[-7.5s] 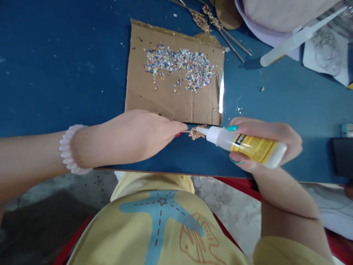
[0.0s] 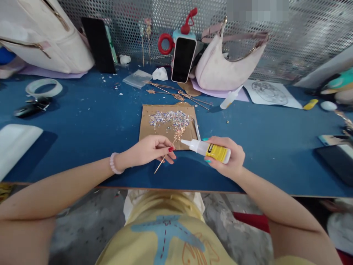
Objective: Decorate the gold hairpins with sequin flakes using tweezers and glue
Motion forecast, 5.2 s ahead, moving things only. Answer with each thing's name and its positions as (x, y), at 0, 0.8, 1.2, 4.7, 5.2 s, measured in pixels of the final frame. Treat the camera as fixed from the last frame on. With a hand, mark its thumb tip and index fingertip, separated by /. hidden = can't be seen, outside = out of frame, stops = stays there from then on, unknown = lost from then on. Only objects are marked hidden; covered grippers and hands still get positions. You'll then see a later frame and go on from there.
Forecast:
left hand: (174, 149)/(172, 151) (175, 152)/(175, 155) (175, 151)/(176, 155) (167, 143)/(174, 141) (170, 145)/(172, 150)
right hand: (203, 157)/(205, 143) (196, 158)/(199, 147) (200, 158)/(202, 145) unknown

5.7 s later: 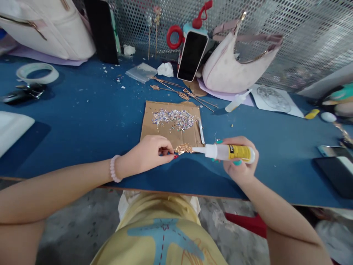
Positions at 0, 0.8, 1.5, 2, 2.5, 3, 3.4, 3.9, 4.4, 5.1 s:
glue bottle with yellow label: (227, 152) (226, 152) (215, 155) (207, 158) (206, 158) (206, 158) stops
left hand: (173, 156)/(171, 157) (174, 153)/(177, 155) (174, 154)/(176, 161) (176, 156)/(177, 164) (176, 157)/(177, 165) (176, 157)/(175, 168) (175, 157)/(177, 164) (175, 157)/(179, 163) (174, 157)/(177, 165) (175, 158)/(176, 166)
right hand: (234, 161)/(220, 144) (232, 161)/(220, 144) (209, 162)/(210, 148) (201, 165)/(202, 153) (199, 165)/(201, 153) (200, 165)/(201, 152) (201, 165)/(201, 152) (202, 167)/(205, 154) (200, 169)/(202, 155) (201, 169)/(202, 155)

